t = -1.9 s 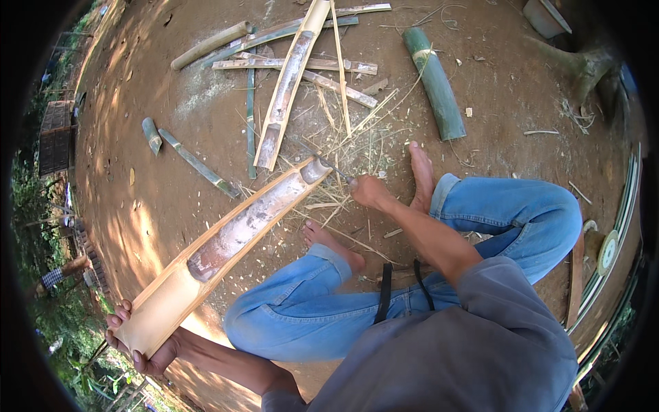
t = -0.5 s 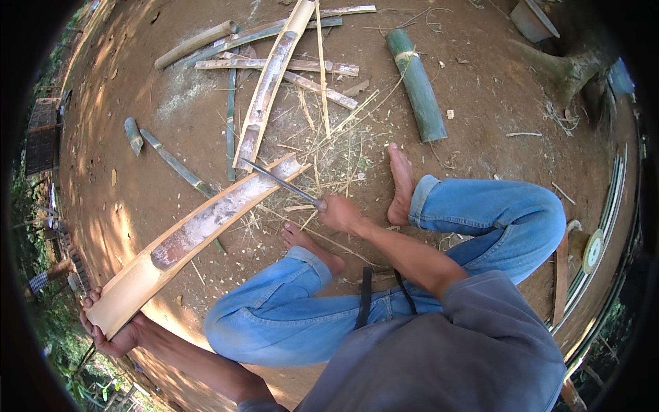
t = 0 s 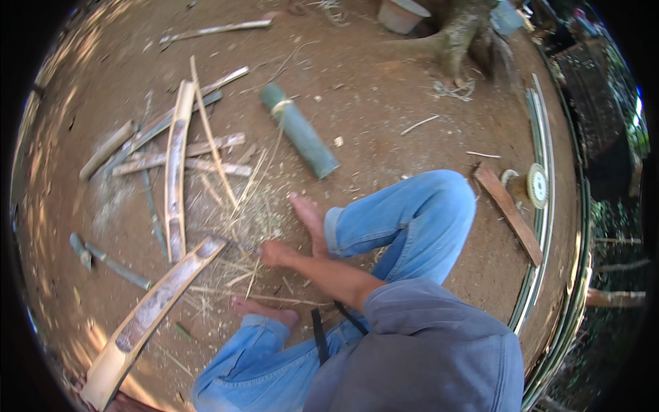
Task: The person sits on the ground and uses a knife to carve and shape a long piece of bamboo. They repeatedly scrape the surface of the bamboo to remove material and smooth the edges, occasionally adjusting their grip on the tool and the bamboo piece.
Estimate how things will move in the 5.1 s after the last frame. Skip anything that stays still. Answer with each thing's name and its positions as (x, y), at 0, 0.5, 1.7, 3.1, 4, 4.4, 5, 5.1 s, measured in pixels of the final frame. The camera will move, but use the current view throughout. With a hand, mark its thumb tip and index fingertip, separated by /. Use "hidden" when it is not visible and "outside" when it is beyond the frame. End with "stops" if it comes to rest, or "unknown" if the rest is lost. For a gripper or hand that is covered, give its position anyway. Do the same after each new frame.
split bamboo half: (147, 312) hidden (152, 330) (155, 339) (144, 340) (144, 339) (164, 354) (164, 356)
long knife (machete): (241, 245) (199, 271) (186, 305) (218, 269) (171, 323) (181, 316) (162, 367) (175, 316)
right hand: (261, 257)/(268, 257) (239, 291)/(239, 284) (236, 303)/(239, 297) (255, 294)/(257, 288) (233, 339)/(235, 333) (245, 318)/(249, 314) (233, 345)/(232, 337) (240, 333)/(236, 324)

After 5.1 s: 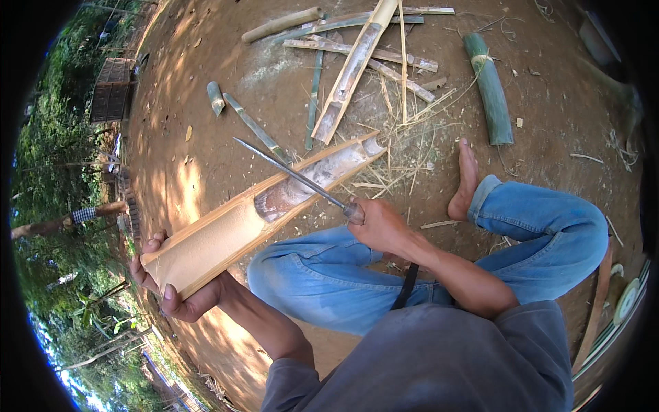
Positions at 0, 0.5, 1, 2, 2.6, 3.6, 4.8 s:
split bamboo half: (268, 206) (273, 208) (279, 208) (257, 218) (272, 221) (276, 217) (277, 211)
long knife (machete): (301, 179) (283, 201) (362, 160) (280, 195) (297, 207) (330, 181) (333, 178)
left hand: (166, 290)/(133, 252) (170, 294)/(138, 260) (167, 290)/(140, 256) (173, 289)/(151, 259) (180, 301)/(156, 270) (177, 304)/(153, 279) (173, 298)/(152, 277)
right hand: (353, 228)/(354, 218) (353, 227)/(359, 218) (388, 192)/(393, 194) (335, 254)/(339, 240) (355, 252)/(359, 239) (371, 229)/(373, 219) (386, 206)/(391, 203)

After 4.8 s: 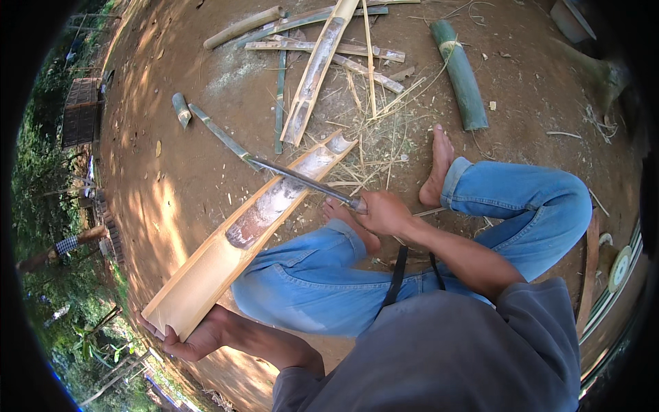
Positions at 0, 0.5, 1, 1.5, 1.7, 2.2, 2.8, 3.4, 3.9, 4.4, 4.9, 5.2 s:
split bamboo half: (252, 225) (252, 218) (248, 217) (226, 206) (213, 198) (224, 218) (241, 222) (240, 221) (237, 212) (236, 206) (209, 173) (204, 170)
long knife (machete): (307, 182) (319, 168) (323, 169) (347, 153) (309, 170) (268, 195) (273, 215) (281, 214) (305, 195) (375, 167) (384, 162) (380, 157)
left hand: (161, 328)/(137, 307) (157, 320)/(134, 300) (148, 313)/(130, 292) (111, 300)/(114, 256) (94, 287)/(100, 232) (104, 297)/(103, 244) (122, 315)/(110, 268) (126, 320)/(115, 271) (125, 320)/(114, 275) (118, 303)/(112, 263) (93, 224)/(99, 210) (98, 205)/(102, 193)
right hand: (363, 206)/(368, 202) (365, 196)/(370, 192) (359, 202)/(365, 199) (368, 191)/(376, 193) (339, 210)/(350, 206) (334, 251)/(342, 241) (349, 256)/(349, 244) (354, 243)/(355, 232) (366, 225)/(372, 221) (393, 200)/(399, 203) (398, 194)/(406, 203) (392, 192)/(399, 201)

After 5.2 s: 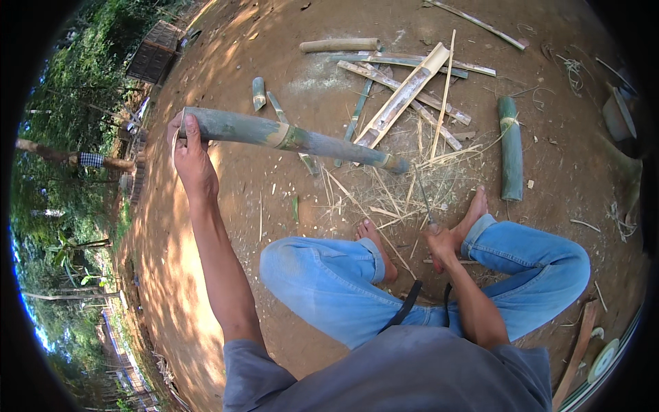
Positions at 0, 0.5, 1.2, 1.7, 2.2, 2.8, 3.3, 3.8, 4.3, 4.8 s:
split bamboo half: (293, 139) (306, 149) (322, 150) (307, 146) (409, 94) (398, 192) (313, 194) (311, 128) (301, 168) (301, 203)
long knife (machete): (424, 198) (297, 167) (383, 186) (418, 199) (421, 254) (421, 254) (421, 254) (416, 207) (423, 209) (379, 176)
left hand: (187, 118)/(191, 112) (218, 137)/(213, 121) (211, 150)/(192, 112) (183, 125)/(194, 99) unknown
right hand: (426, 230)/(429, 241) (355, 229)/(374, 236) (403, 219)/(409, 235) (417, 223)/(432, 214) (391, 168)/(388, 172) (424, 165)/(413, 169) (381, 210)/(384, 213) (417, 243)/(430, 232) (410, 252)/(417, 250) (396, 225)/(400, 224)

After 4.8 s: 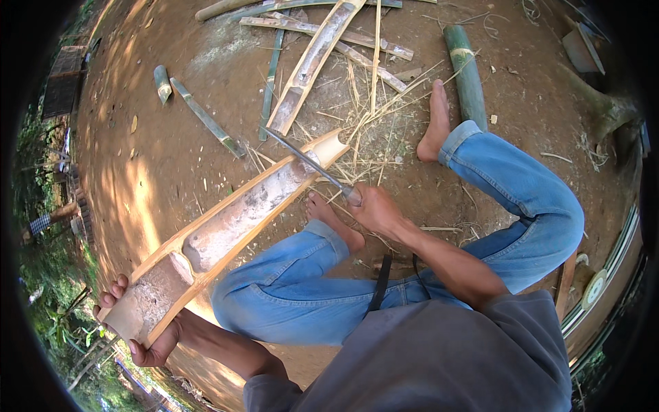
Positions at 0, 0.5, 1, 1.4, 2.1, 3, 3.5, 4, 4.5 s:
split bamboo half: (229, 229) (230, 223) (226, 219) (221, 221) (220, 217) (220, 209) (215, 211) (216, 213) (216, 200)
long knife (machete): (314, 167) (330, 142) (352, 143) (295, 187) (349, 150) (327, 170) (348, 162) (322, 183) (373, 167)
left hand: (134, 345)/(99, 301) (134, 345)/(102, 309) (127, 328)/(101, 290) (125, 328)/(102, 290) (124, 324)/(105, 292) (119, 316)/(104, 286) (118, 307)/(105, 277) (117, 308)/(107, 281) (109, 290)/(103, 265)
right hand: (349, 204)/(353, 200) (360, 192)/(364, 187) (373, 172)/(376, 171) (344, 204)/(349, 201) (363, 184)/(367, 182) (355, 192)/(357, 188) (363, 189)/(368, 190) (364, 199)/(368, 197) (378, 186)/(383, 187)

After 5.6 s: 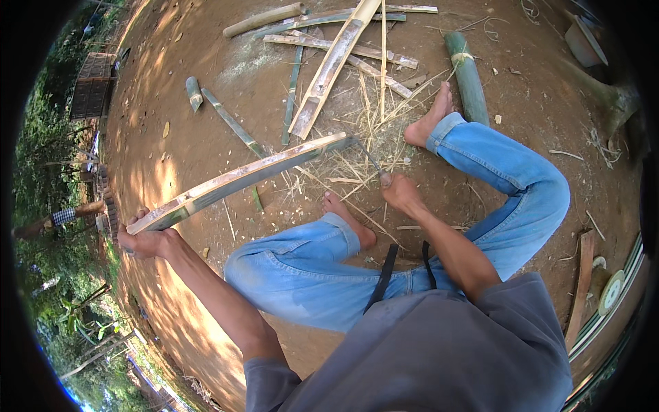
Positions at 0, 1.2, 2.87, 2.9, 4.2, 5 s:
split bamboo half: (239, 179) (243, 175) (244, 206) (241, 206) (248, 237) (221, 194)
long knife (machete): (370, 159) (386, 154) (377, 153) (377, 151) (325, 174) (285, 191)
left hand: (120, 226)/(127, 222) (112, 220)/(122, 216) (162, 260)/(158, 250) (157, 259)/(153, 249) (173, 304)/(163, 289) (119, 242)/(124, 222)
right hand: (381, 183)/(385, 187) (396, 179)/(406, 183) (389, 191)/(400, 171) (389, 190)/(400, 172) (362, 211)/(367, 208) (331, 237)/(336, 228)

